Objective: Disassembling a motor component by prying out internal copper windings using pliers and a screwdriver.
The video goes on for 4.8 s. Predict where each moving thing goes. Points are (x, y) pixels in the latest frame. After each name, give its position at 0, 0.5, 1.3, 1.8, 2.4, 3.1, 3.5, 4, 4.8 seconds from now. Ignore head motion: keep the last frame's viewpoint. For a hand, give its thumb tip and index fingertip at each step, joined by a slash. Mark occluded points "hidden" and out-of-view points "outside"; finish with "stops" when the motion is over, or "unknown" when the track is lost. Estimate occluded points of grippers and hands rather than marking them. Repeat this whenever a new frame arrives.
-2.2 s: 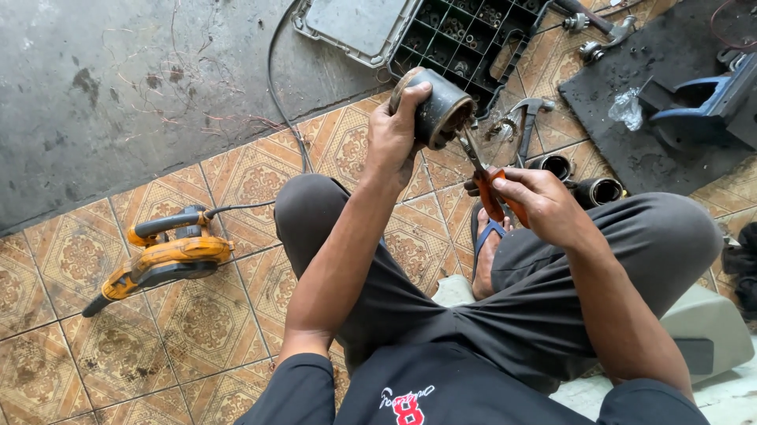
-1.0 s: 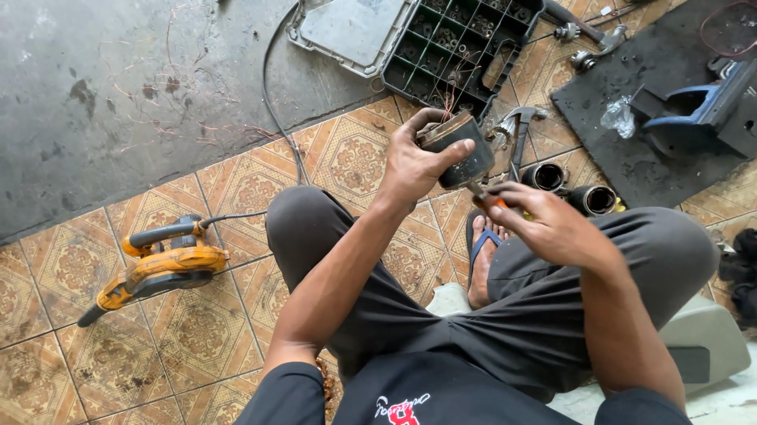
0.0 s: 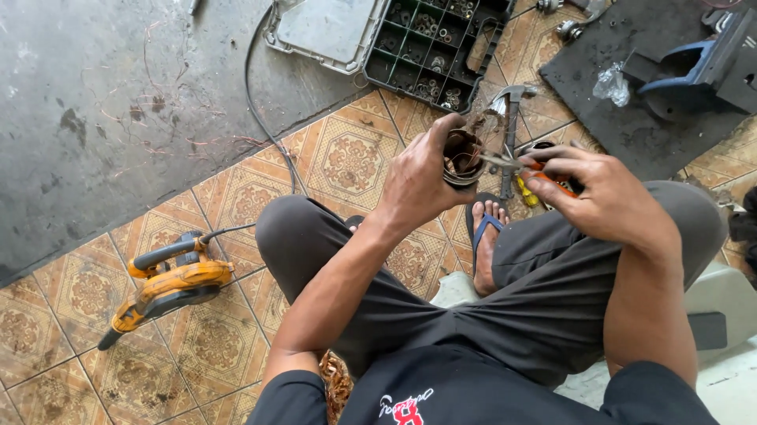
black cylindrical motor housing: (461, 159) (463, 156) (469, 152) (456, 134) (454, 133) (394, 102) (383, 110) (398, 117) (423, 133)
orange-handled long-nose pliers: (529, 169) (554, 162) (555, 183) (590, 158) (565, 147) (484, 160) (448, 187) stops
bunch of copper wire strands: (474, 153) (513, 119) (551, 109) (615, 66) (623, 31) hidden hidden hidden hidden
left hand: (472, 192)/(459, 116) (469, 182)/(462, 111) (478, 179)/(472, 133) (468, 168)/(462, 120) (479, 156)/(447, 137) (369, 73)/(381, 85) (361, 82)/(376, 90) (391, 95)/(387, 100) (450, 125)/(421, 118)
right hand: (534, 184)/(534, 180) (579, 154)/(553, 170) (587, 196)/(570, 176) (627, 175)/(577, 159) (587, 150)/(560, 152) (507, 157)/(484, 151) (481, 199)/(469, 186) (470, 182)/(467, 207) (467, 168)/(473, 200)

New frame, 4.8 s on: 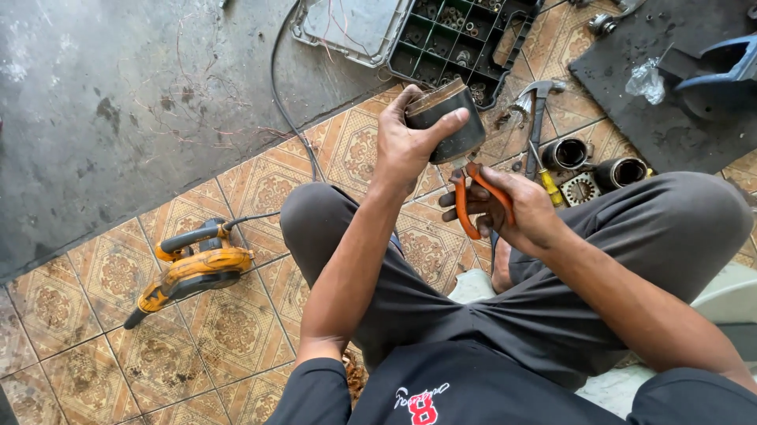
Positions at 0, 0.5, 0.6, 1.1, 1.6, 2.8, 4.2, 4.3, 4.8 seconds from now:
black cylindrical motor housing: (446, 120) (444, 114) (444, 115) (422, 107) (427, 107) (445, 120) (417, 107) (418, 106) (444, 120)
left hand: (474, 112)/(444, 105) (449, 92)/(437, 99) (449, 94)/(437, 99) (418, 93)/(416, 84) (422, 92)/(417, 86) (446, 102)/(435, 105) (405, 86)/(406, 92) (408, 85)/(407, 93) (451, 97)/(437, 101)
right hand: (490, 157)/(495, 190) (486, 160)/(488, 197) (487, 160)/(493, 197) (487, 175)/(454, 190) (486, 169)/(470, 182) (491, 159)/(504, 190) (472, 187)/(479, 219) (467, 183)/(478, 214) (468, 181)/(474, 217)

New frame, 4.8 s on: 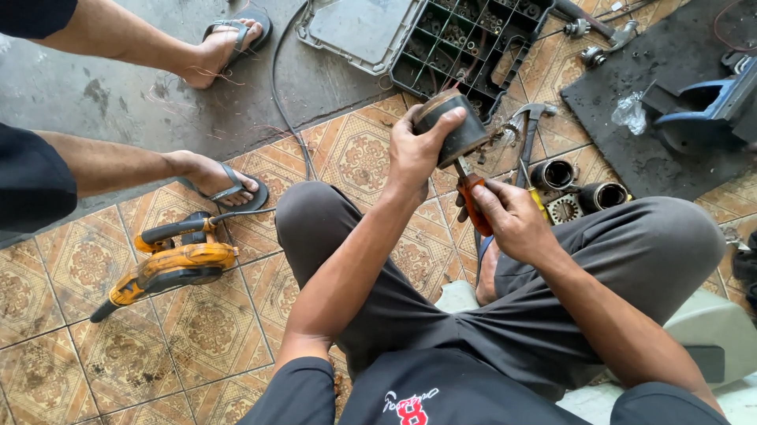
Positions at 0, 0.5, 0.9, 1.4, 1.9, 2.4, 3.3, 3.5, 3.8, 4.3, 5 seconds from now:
black cylindrical motor housing: (453, 129) (447, 137) (449, 131) (485, 155) (481, 157) (487, 157) (493, 152) (487, 144) (489, 144) (476, 151) (451, 127)
orange-handled long-nose pliers: (468, 182) (471, 200) (548, 181) (549, 171) (542, 174) (602, 159) (649, 164) (635, 180) (613, 176) (587, 136) (482, 191)
bunch of copper wire strands: hidden (459, 87) (477, 99) (503, 146) (499, 155) (627, 98) (699, 107) (688, 113) (667, 109) hidden hidden
left hand: (462, 107)/(446, 110) (474, 124)/(450, 112) (479, 149)/(456, 120) (502, 184)/(490, 150) (499, 185)/(485, 148) (501, 185)/(497, 131) (504, 184)/(502, 126) (500, 177)/(493, 132) (510, 175)/(499, 127) (486, 143)/(470, 136) (447, 109)/(443, 118)
right hand: (473, 189)/(477, 224) (479, 211)/(484, 232) (545, 198)/(545, 193) (543, 189)/(549, 185) (533, 199)/(537, 178) (604, 175)/(594, 170) (650, 201)/(627, 187) (644, 208)/(619, 188) (620, 205)/(606, 173) (598, 150)/(575, 132) (509, 191)/(480, 203)

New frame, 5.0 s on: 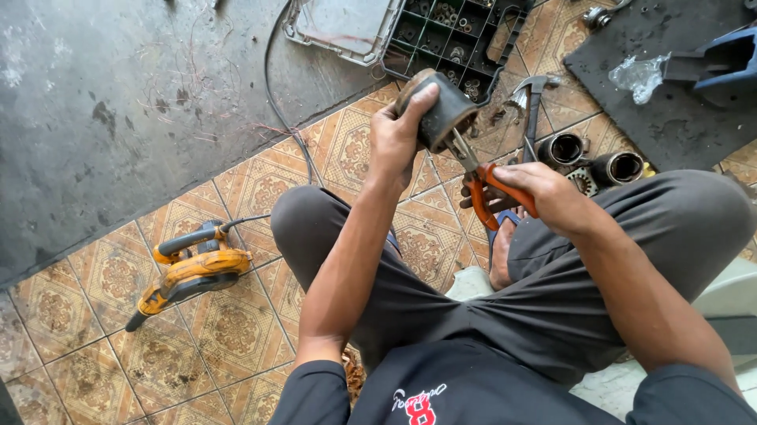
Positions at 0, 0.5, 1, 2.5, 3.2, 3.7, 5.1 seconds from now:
black cylindrical motor housing: (439, 111) (467, 126) (445, 108) (449, 99) (453, 110) (442, 107) (441, 100)
orange-handled long-nose pliers: (478, 175) (480, 174) (471, 166) (496, 182) (471, 177) (474, 170) (487, 176)
left hand: (431, 94)/(431, 102) (490, 130)/(460, 127) (431, 83)/(428, 98) (417, 78)/(443, 60) (446, 87)/(442, 110) (430, 81)/(430, 101) (413, 85)/(425, 70)
right hand: (506, 173)/(478, 187) (504, 160)/(495, 188) (490, 163)/(480, 191) (499, 199)/(492, 197) (480, 183)/(476, 223) (489, 170)/(470, 182) (496, 187)/(488, 199)

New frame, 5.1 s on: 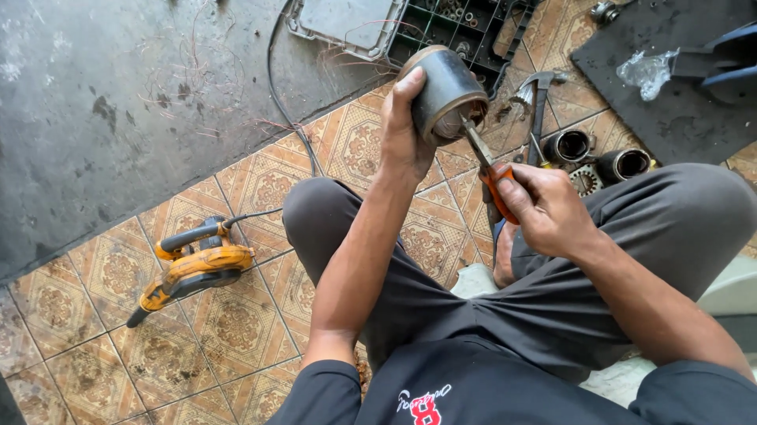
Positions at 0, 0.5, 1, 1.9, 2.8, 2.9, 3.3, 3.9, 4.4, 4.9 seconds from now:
black cylindrical motor housing: (446, 96) (441, 92) (476, 106) (466, 126) (484, 132) (482, 130) (502, 147) (474, 116) (476, 113) (494, 162)
orange-handled long-nose pliers: (493, 172) (479, 170) (480, 159) (537, 143) (584, 128) (659, 108) (656, 122) (656, 124) (661, 119) (630, 87)
bunch of copper wire strands: hidden hidden hidden (493, 106) (609, 83) (664, 68) (717, 74) (734, 74) (720, 78) (704, 31)
left hand: (419, 80)/(429, 65) (417, 72)/(423, 74) (480, 95)/(455, 75) (493, 139)/(459, 69) (504, 154)/(462, 65) (496, 152)/(465, 64) (504, 182)/(511, 107) (489, 136)/(475, 98) (493, 135)/(477, 97) (514, 161)/(487, 150)
right hand: (502, 183)/(494, 195) (486, 180)/(474, 189) (492, 160)/(469, 170) (544, 167)/(536, 138) (603, 129)/(573, 138) (694, 116)/(645, 108) (692, 142)/(638, 147) (697, 147)/(637, 125) (702, 141)/(640, 115) (668, 93)/(626, 115)

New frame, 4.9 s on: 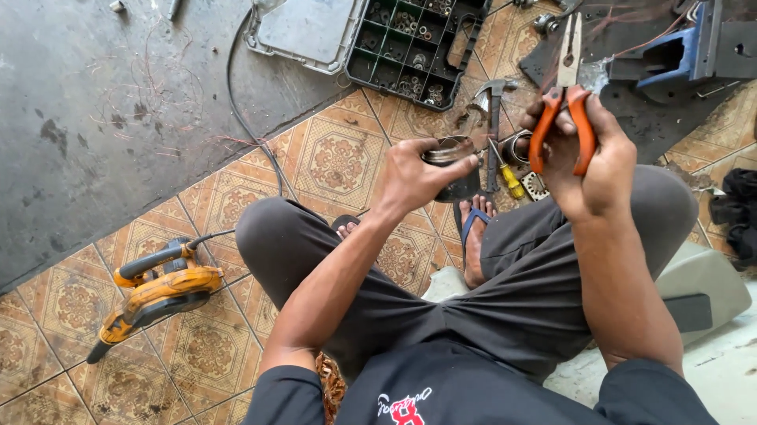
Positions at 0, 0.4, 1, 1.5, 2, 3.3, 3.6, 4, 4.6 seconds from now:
black cylindrical motor housing: (453, 168) (439, 142) (438, 144) (403, 118) (404, 114) (423, 120) (425, 117) (412, 109) (415, 116)
orange-handled long-nose pliers: (565, 93) (527, 110) (513, 121) (470, 173) (451, 175) (447, 172) (448, 173) (445, 175) (440, 176)
bunch of copper wire strands: (621, 41) (595, 54) hidden hidden hidden hidden hidden hidden hidden
left hand: (470, 165)/(446, 157) (427, 114)/(423, 136) (429, 110)/(430, 136) (379, 92)/(398, 105) (382, 91)/(392, 99) (405, 97)/(413, 106) (407, 94)/(416, 99) (381, 88)/(399, 90) (400, 99)/(401, 97)
right hand: (599, 97)/(564, 119) (562, 111)/(538, 136) (543, 117)/(511, 120) (505, 171)/(470, 177) (480, 168)/(467, 178) (463, 171)/(440, 185) (458, 178)/(441, 198) (447, 186)/(441, 192) (443, 183)/(439, 202)

